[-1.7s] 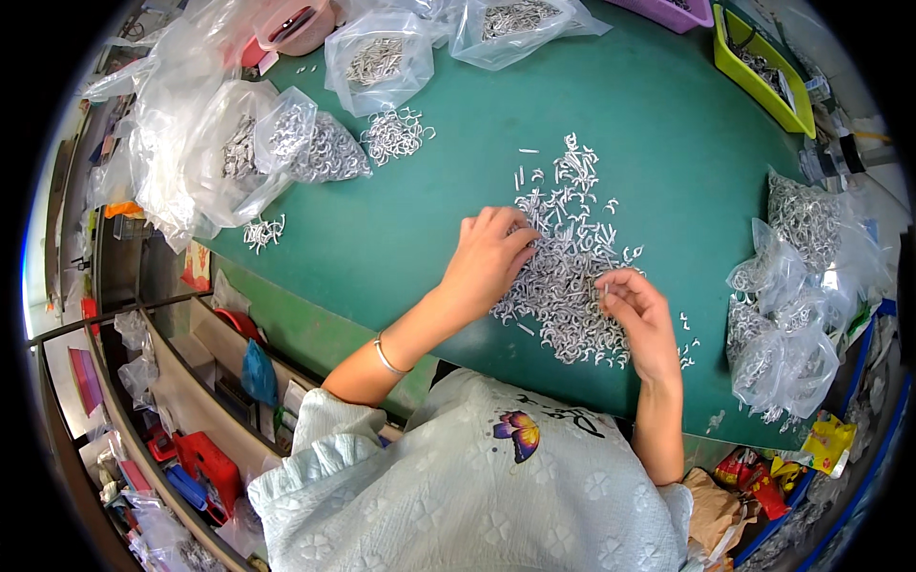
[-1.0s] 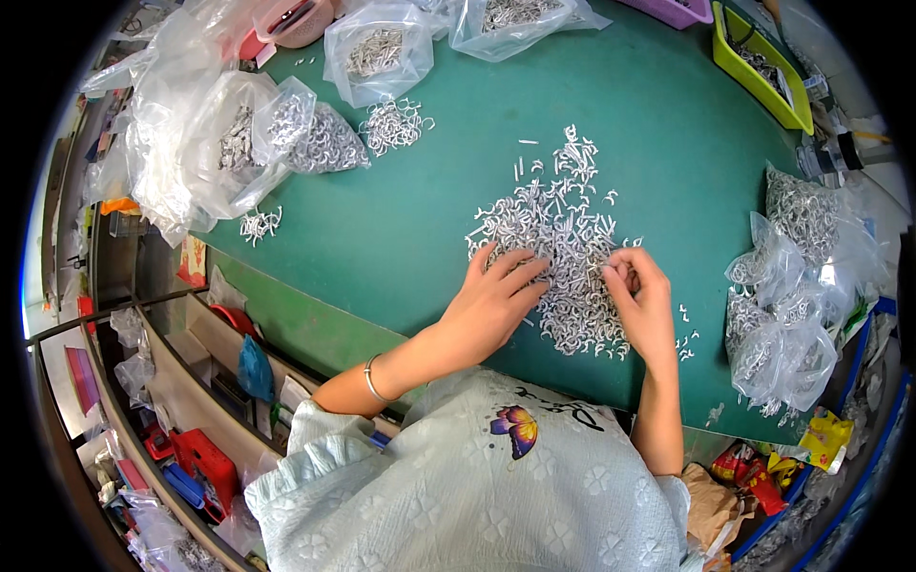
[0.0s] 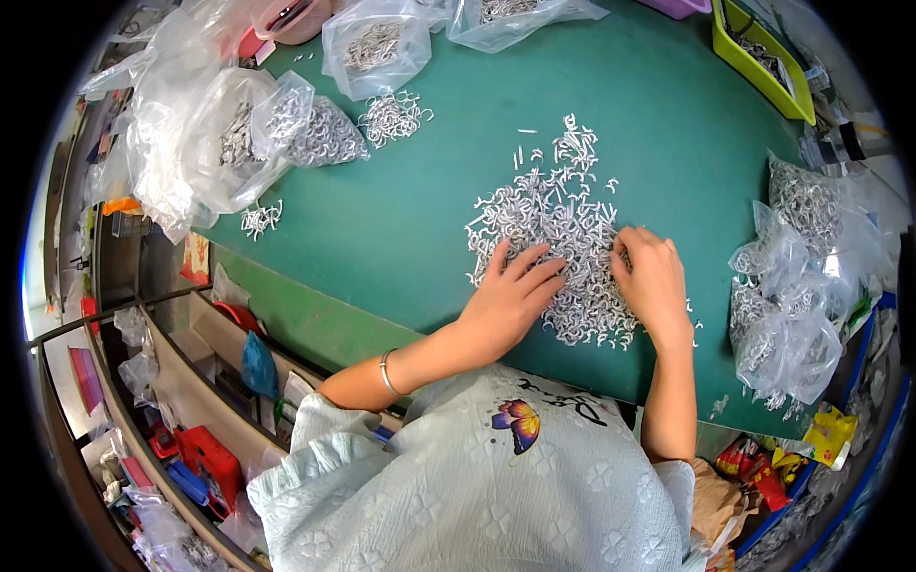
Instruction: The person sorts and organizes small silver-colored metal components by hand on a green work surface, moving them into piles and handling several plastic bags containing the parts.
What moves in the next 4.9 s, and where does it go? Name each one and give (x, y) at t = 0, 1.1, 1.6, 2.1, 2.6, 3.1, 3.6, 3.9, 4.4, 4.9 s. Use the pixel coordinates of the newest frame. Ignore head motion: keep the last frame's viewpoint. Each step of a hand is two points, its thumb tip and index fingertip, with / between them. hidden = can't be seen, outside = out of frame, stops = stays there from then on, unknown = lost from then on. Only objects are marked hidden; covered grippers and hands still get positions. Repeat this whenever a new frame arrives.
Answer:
large pile of small silver metal parts: (558, 255) (563, 181) (578, 182) (581, 185) (581, 185) (561, 182) stops
left hand: (545, 304)/(564, 277) (534, 220)/(544, 185) (549, 197)/(554, 190) (502, 33)/(503, 32) (553, 122)/(568, 106) (554, 187)/(565, 158) (558, 375)/(576, 344) (554, 271)/(562, 223) (590, 291)/(618, 252) (548, 309)/(573, 284)
right hand: (619, 254)/(625, 254) (592, 256)/(603, 214) (593, 284)/(599, 247) (661, 534)/(628, 483) (634, 466)/(604, 447) (577, 225)/(590, 182) (583, 355)/(600, 298) (586, 299)/(620, 258) (632, 262)/(643, 227) (590, 344)/(603, 298)

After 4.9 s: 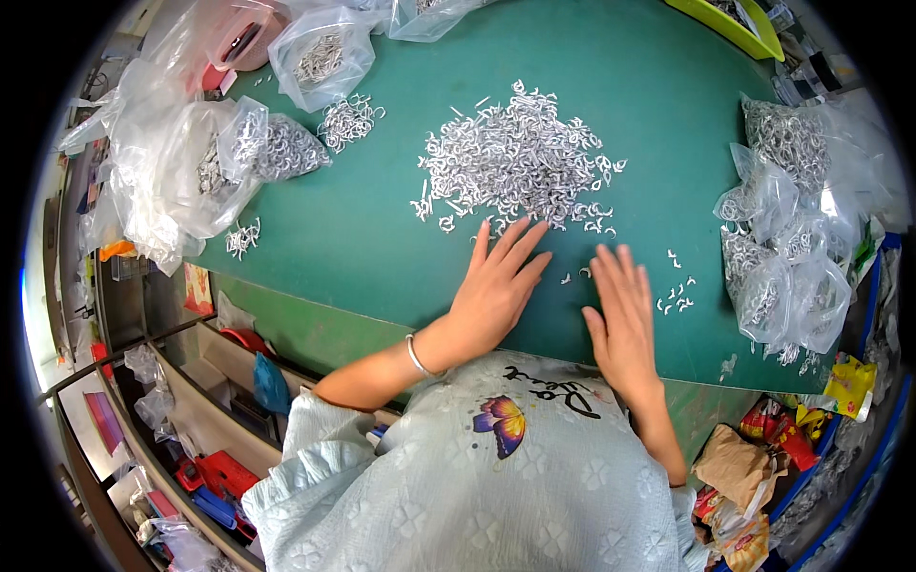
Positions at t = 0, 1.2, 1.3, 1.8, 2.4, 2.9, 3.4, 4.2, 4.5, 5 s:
left hand: (528, 285)/(549, 256) (543, 310)/(559, 294) (525, 293)/(537, 278) (552, 311)/(563, 286) (523, 305)/(529, 293) (530, 297)/(540, 280) (528, 296)/(537, 264) (552, 321)/(562, 296) (551, 323)/(560, 303) (539, 301)/(549, 272)
right hand: (577, 315)/(583, 266) (622, 300)/(654, 262) (600, 283)/(629, 239) (581, 284)/(594, 233) (609, 299)/(640, 258) (598, 282)/(630, 234) (568, 329)/(591, 263) (577, 261)/(578, 217) (599, 263)/(599, 218) (596, 323)/(602, 279)

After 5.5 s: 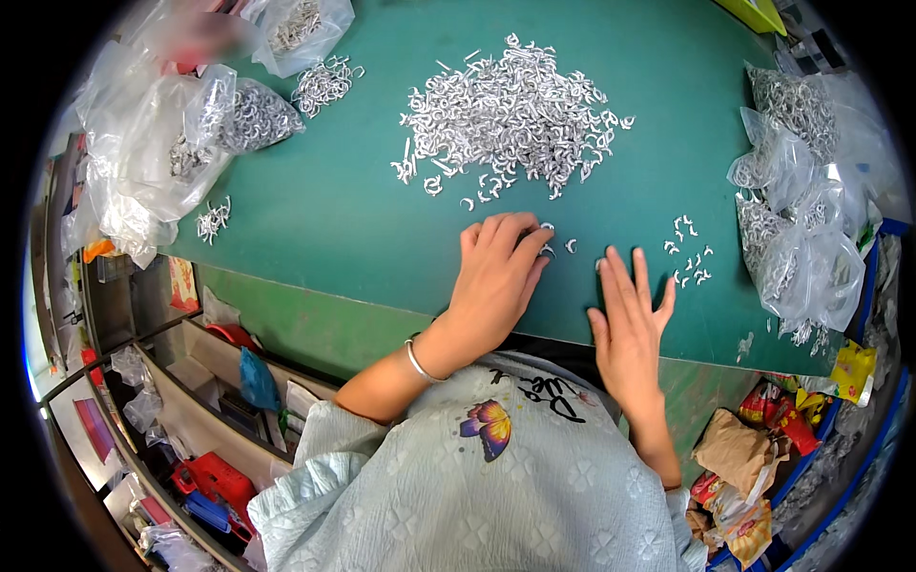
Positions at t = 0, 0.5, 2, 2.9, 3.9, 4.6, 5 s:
left hand: (538, 264)/(551, 234) (535, 297)/(544, 268) (518, 300)/(520, 264) (491, 272)/(503, 251) (538, 294)/(540, 265) (542, 270)/(554, 253) (550, 277)/(554, 268)
right hand: (599, 311)/(607, 263) (585, 327)/(587, 282) (538, 333)/(542, 265) (555, 222)/(566, 156) (561, 326)/(574, 259) (570, 304)/(579, 274) (567, 279)/(572, 269)

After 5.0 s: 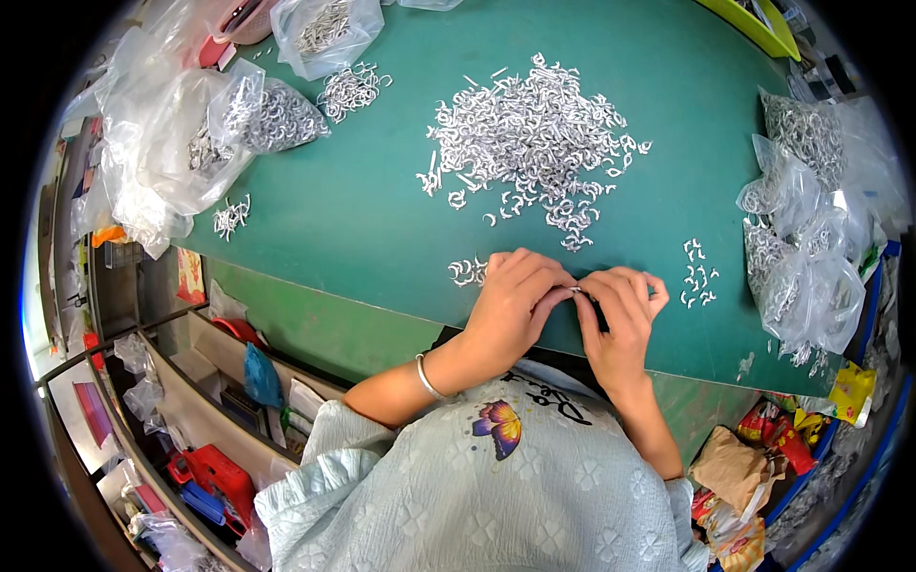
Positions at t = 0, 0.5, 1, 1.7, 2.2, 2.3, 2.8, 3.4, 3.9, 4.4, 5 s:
left hand: (564, 293)/(568, 284) (549, 298)/(557, 284) (537, 303)/(545, 259) (518, 288)/(528, 260) (536, 290)/(546, 260) (537, 292)/(554, 265) (517, 301)/(538, 276) (518, 306)/(531, 271) (482, 281)/(487, 267) (482, 279)/(487, 262) (507, 284)/(517, 260)
right hand: (579, 295)/(585, 286) (591, 295)/(598, 285) (556, 314)/(556, 288) (798, 273)/(802, 256) (623, 323)/(626, 273) (626, 322)/(611, 276) (626, 325)/(654, 276) (573, 278)/(587, 218) (559, 333)/(581, 271) (546, 352)/(557, 284) (596, 326)/(620, 257)

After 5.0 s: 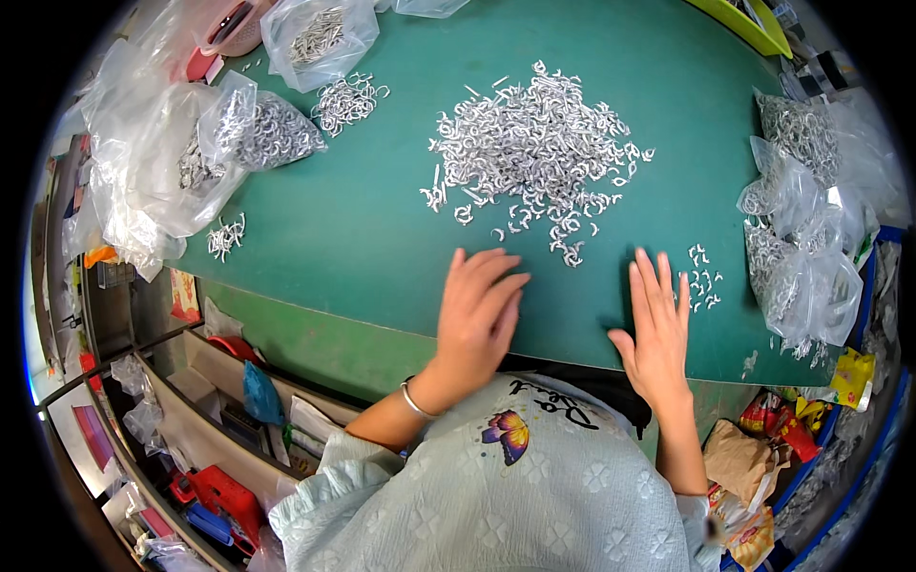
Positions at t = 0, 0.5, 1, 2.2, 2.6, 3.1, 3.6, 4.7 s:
left hand: (516, 298)/(526, 273) (543, 299)/(562, 259) (541, 313)/(554, 286) (531, 337)/(530, 324) (535, 339)/(550, 316) (495, 310)/(501, 299) (522, 295)/(534, 270) (491, 299)/(494, 282)
right hand: (604, 334)/(627, 265) (574, 322)/(584, 252) (611, 330)/(626, 273) (545, 336)/(524, 282) (597, 353)/(619, 277) (543, 340)/(558, 267) (561, 337)/(574, 271) (563, 351)/(574, 281)

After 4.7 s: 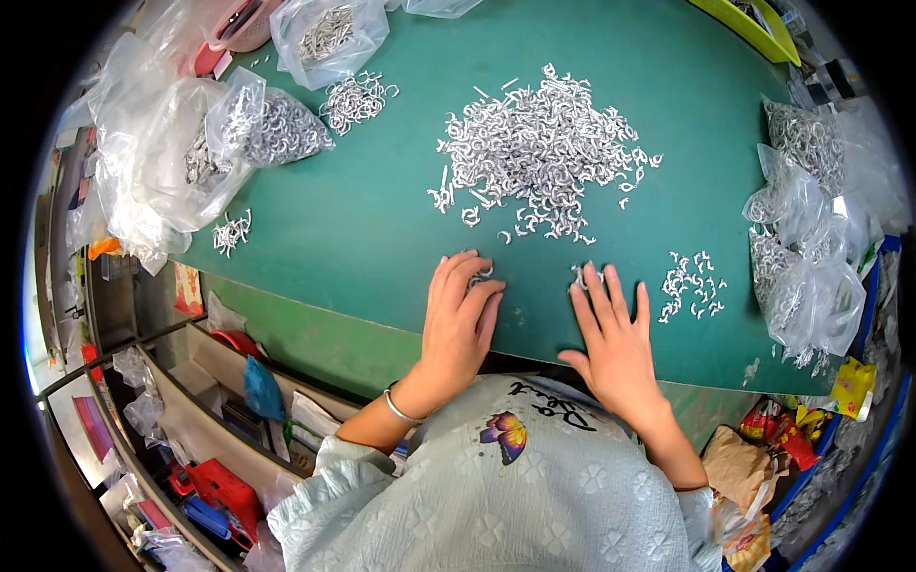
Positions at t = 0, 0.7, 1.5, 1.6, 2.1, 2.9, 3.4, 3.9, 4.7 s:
small curved silver metal piece: hidden hidden (587, 314) (587, 316) (593, 322) (583, 306) (581, 296) (584, 307) hidden
left hand: (496, 301)/(499, 284) (558, 289)/(566, 272) (577, 326)/(584, 306) (575, 324)/(583, 308) (578, 328)/(587, 315) (568, 316)/(573, 303) (562, 299)/(568, 286) (570, 312)/(576, 295) (557, 311)/(562, 286)
right hand: (566, 354)/(579, 285) (584, 353)/(603, 293) (586, 320)/(593, 313) (586, 324)/(592, 316) (588, 327)/(596, 322) (599, 318)/(604, 311) (596, 309)/(601, 295) (594, 312)/(596, 305) (609, 316)/(609, 288)

